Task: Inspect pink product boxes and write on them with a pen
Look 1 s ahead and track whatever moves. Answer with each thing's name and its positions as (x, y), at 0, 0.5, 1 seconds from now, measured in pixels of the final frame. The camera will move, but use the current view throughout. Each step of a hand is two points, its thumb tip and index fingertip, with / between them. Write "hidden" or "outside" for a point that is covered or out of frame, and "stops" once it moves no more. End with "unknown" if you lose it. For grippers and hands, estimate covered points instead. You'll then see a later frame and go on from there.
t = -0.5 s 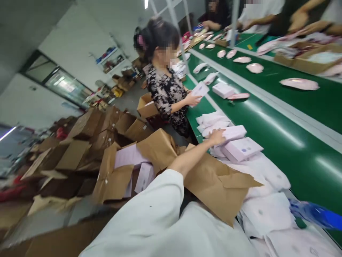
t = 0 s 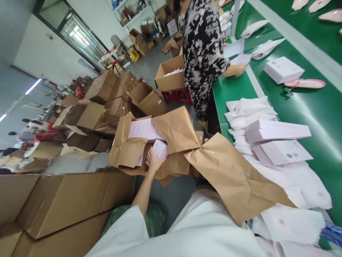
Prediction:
pale pink product box: (158, 151) (153, 146) (324, 216)
left hand: (164, 159)/(154, 147) (163, 162)/(140, 154) (251, 212)/(268, 180)

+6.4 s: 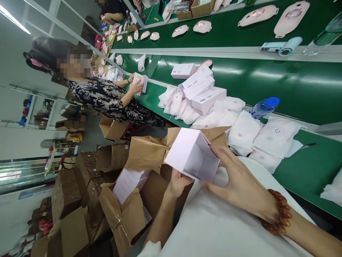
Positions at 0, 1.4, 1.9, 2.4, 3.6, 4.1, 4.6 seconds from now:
pale pink product box: (192, 155) (193, 158) (194, 159) (195, 157) (219, 160) (239, 167) (266, 176)
left hand: (195, 170)/(190, 157) (196, 180)/(173, 154) (196, 179)/(173, 154) (199, 179)/(173, 151) (221, 183)/(211, 150) unknown
right hand: (203, 177)/(206, 148) (194, 178)/(201, 153) (196, 179)/(202, 154) (197, 177)/(203, 155) (233, 179)/(234, 147) unknown

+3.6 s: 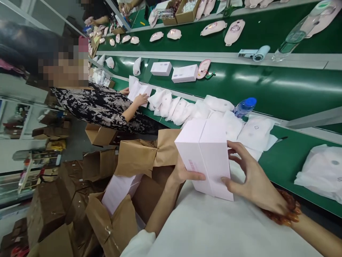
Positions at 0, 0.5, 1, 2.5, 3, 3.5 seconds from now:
pale pink product box: (206, 157) (223, 163) (244, 170) hidden hidden (254, 174)
thin silver pen: (280, 140) hidden hidden hidden (339, 132) (325, 175)

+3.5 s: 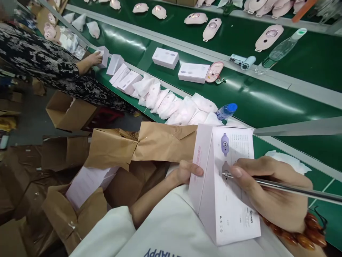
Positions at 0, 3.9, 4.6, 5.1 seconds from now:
pale pink product box: (227, 184) (174, 95) stops
pale pink product box: hidden (151, 182) (155, 176) (159, 168)
thin silver pen: (281, 187) (240, 152) stops
right hand: (227, 168)/(238, 184) (172, 161)/(165, 164) (166, 164)/(166, 157) (162, 176)/(169, 151)

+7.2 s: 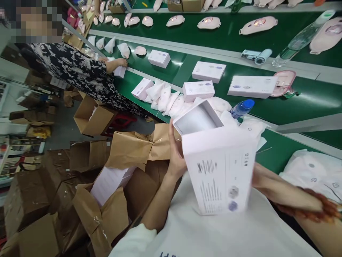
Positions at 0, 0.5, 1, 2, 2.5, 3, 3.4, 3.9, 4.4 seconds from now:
pale pink product box: (214, 158) (223, 162) (222, 166) (229, 141) (221, 144) (232, 153) (233, 153) hidden hidden
thin silver pen: (264, 150) (264, 150) (264, 150) (264, 150) (257, 150) (294, 148) (289, 146) outside (325, 191)
right hand: (243, 172)/(229, 151) (234, 173)/(223, 150) (239, 176)/(230, 149) (248, 140)/(245, 134) (263, 134)/(256, 140) (290, 134)/(291, 147) (304, 138)/(305, 136) outside/(307, 167) (273, 171)/(277, 176)

